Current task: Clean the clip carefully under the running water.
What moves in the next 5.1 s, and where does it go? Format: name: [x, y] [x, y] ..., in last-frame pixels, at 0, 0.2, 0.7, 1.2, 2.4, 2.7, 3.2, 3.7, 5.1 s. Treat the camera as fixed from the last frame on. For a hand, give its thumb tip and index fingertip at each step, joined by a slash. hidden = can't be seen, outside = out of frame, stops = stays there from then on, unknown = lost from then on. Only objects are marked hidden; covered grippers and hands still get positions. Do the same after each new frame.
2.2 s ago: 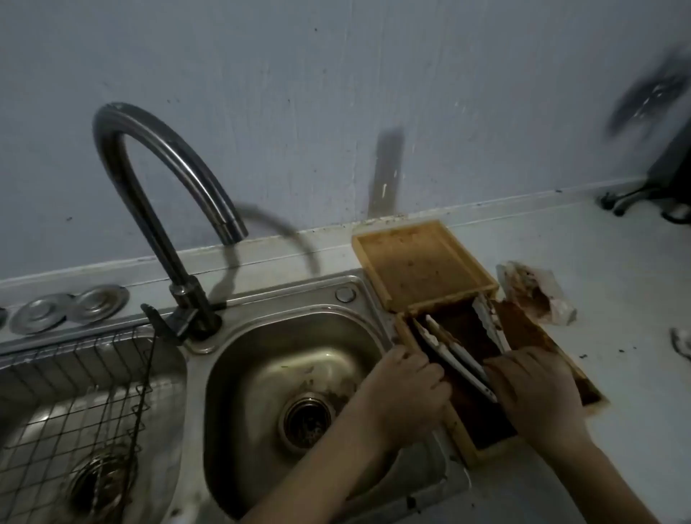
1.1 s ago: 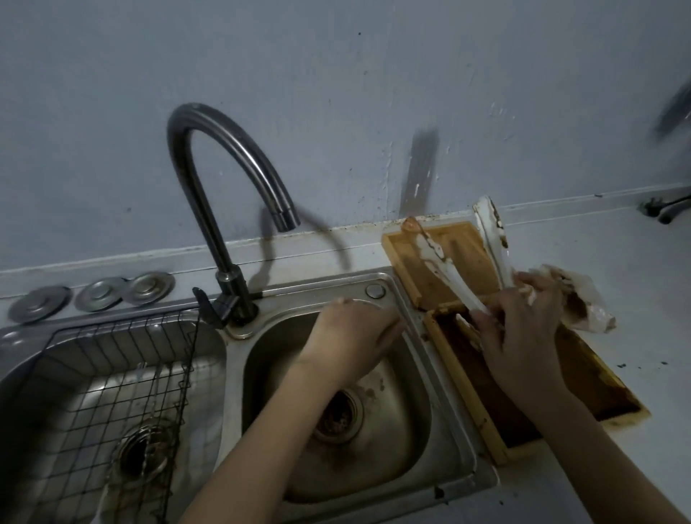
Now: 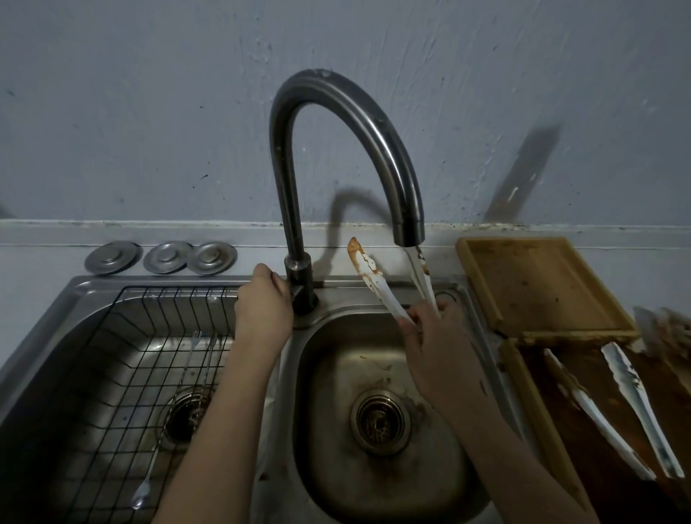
white kitchen tongs: [402, 303] [401, 304] [396, 310] [383, 317] [398, 339] [413, 358] [397, 369] [394, 374] [422, 375]
metal faucet handle: [276, 285] [275, 287] [272, 295] [274, 301] stops
left hand: [272, 272]/[274, 285] [271, 274]/[274, 287] [265, 283]/[269, 295] [305, 308]/[281, 288] [376, 330]/[387, 346] [408, 360]/[389, 365] [404, 369]/[392, 373] [385, 368]/[375, 371] [372, 358]/[385, 373]
right hand: [399, 315]/[406, 317] [399, 316]/[405, 316] [391, 321]/[401, 311] [375, 329]/[393, 307] [382, 371]/[406, 339] [421, 373]/[416, 389] [413, 382]/[407, 394] [405, 375]/[413, 400] [439, 383]/[439, 388]

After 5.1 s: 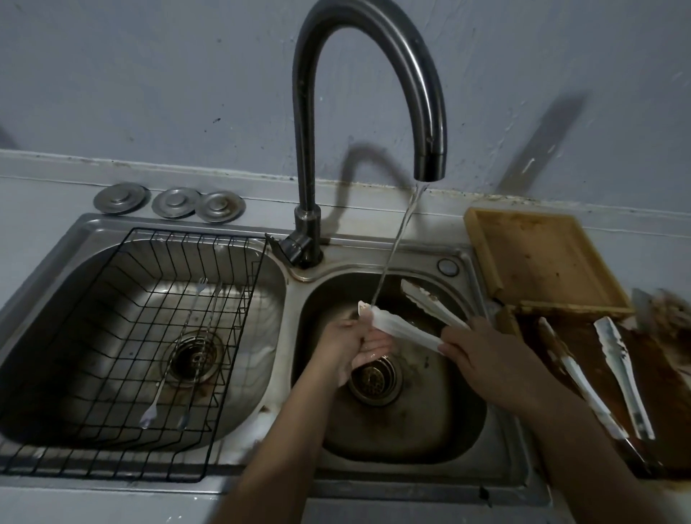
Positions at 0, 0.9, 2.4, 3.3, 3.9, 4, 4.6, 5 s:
white kitchen tongs: [421, 330] [418, 321] [431, 320] [421, 318] [436, 323] [432, 320] [421, 332] [472, 289]
left hand: [373, 312]/[385, 327] [360, 301]/[368, 301] [386, 304]/[373, 275] [368, 266]/[375, 261] [379, 296]/[398, 295] [376, 284]/[382, 276] [327, 264]/[346, 281] [381, 279]/[395, 274]
right hand: [437, 336]/[436, 342] [429, 329]/[433, 334] [459, 313]/[458, 323] [446, 317]/[438, 341] [475, 317]/[466, 333] [465, 317]/[461, 335] [442, 318]/[437, 346] [469, 296]/[454, 313]

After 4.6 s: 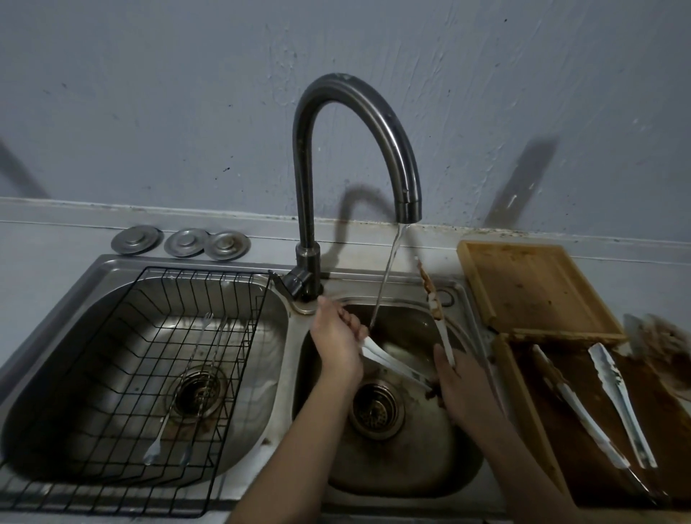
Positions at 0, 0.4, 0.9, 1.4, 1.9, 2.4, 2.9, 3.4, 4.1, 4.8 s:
white kitchen tongs: [416, 360] [461, 317] [391, 319] [376, 331] [375, 328] [374, 314] [397, 352] [389, 356] [397, 363] [404, 361]
left hand: [325, 296]/[343, 311] [376, 309]/[388, 304] [404, 341]/[402, 330] [364, 325]/[383, 342] [369, 316]/[381, 337] [382, 321]/[385, 336] [394, 347]/[394, 352] [381, 344]/[385, 355] [342, 322]/[357, 357] [362, 323]/[369, 340]
right hand: [435, 345]/[431, 373] [458, 324]/[446, 340] [395, 330]/[398, 331] [372, 337]/[384, 343] [373, 335]/[380, 338] [385, 315]/[388, 336] [408, 351]/[414, 379] [399, 352]/[405, 376] [407, 370]/[424, 394] [416, 380]/[417, 372]

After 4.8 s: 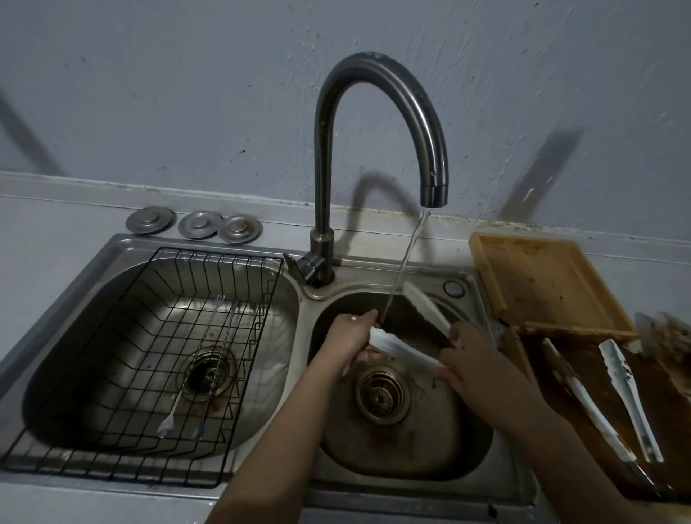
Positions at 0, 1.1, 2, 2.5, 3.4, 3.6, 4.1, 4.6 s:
white kitchen tongs: [416, 348] [421, 336] [417, 328] [416, 344] [395, 344] [397, 325] [404, 316] [411, 317]
left hand: [374, 309]/[381, 326] [395, 303]/[398, 282] [398, 316]/[390, 277] [403, 337]/[392, 306] [387, 287]/[391, 296] [377, 273]/[389, 281] [389, 264]/[404, 275] [366, 261]/[386, 260]
right hand: [428, 367]/[429, 359] [410, 358]/[439, 370] [405, 351]/[439, 363] [409, 368]/[439, 372] [381, 385]/[395, 372] [395, 343]/[406, 338] [396, 327]/[409, 338] [405, 326]/[412, 351]

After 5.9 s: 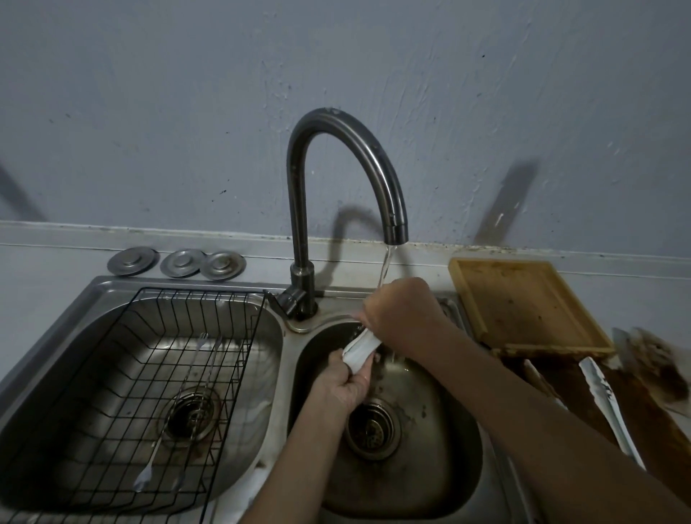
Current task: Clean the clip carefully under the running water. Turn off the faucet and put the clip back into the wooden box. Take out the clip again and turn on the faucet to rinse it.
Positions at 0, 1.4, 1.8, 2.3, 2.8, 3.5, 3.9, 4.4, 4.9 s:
white kitchen tongs: [367, 341] [380, 379] [390, 408] [512, 309] [517, 307] stops
white kitchen tongs: [605, 421] [605, 421] [605, 421] [605, 421] [605, 421] [605, 421] [616, 420] [644, 376] [419, 370]
metal faucet handle: [279, 304] [280, 285] [279, 288] [280, 297] stops
left hand: [352, 350]/[363, 342] [285, 299]/[273, 286] [292, 310]/[273, 289] [451, 315]/[464, 306] [470, 342]/[488, 320] [475, 401]/[522, 381] [482, 417]/[526, 384] [499, 362]/[513, 332] [330, 306]/[335, 300]
right hand: [371, 329]/[398, 327] [372, 390]/[388, 372] [389, 415]/[402, 393] [491, 314]/[523, 309] [509, 310]/[541, 307] [606, 384]/[611, 370] [581, 432]/[594, 430] [590, 381]/[598, 392] [428, 358]/[417, 365]

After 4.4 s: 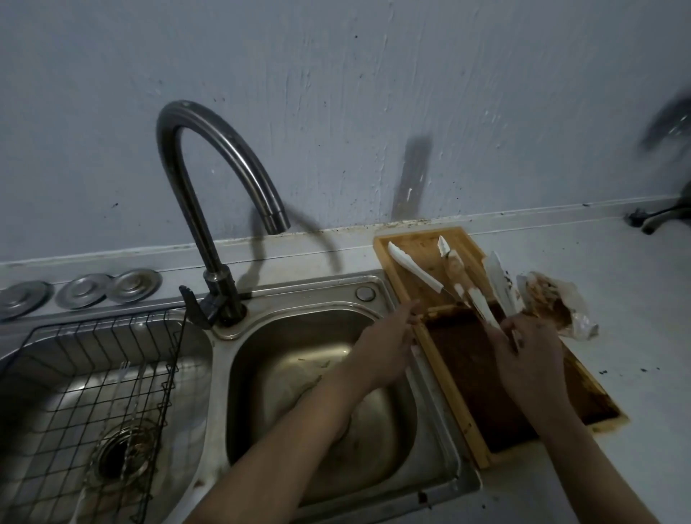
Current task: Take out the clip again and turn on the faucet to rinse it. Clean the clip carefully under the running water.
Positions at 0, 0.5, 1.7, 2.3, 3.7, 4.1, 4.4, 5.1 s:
white kitchen tongs: [499, 313] [331, 352] [304, 349] [292, 322] [294, 323] [287, 310] [281, 312] [282, 314]
left hand: [412, 326]/[422, 296] [246, 306]/[250, 300] [185, 301]/[192, 308] [210, 321]/[192, 309] [305, 332]/[320, 327] [295, 325]/[306, 312] [290, 330]/[301, 318] [288, 328]/[301, 326]
right hand: [489, 326]/[496, 334] [351, 337]/[341, 346] [315, 336]/[305, 352] [309, 328]/[310, 344] [316, 313]/[325, 334] [310, 297]/[312, 316] [300, 302]/[301, 323] [300, 306]/[302, 325]

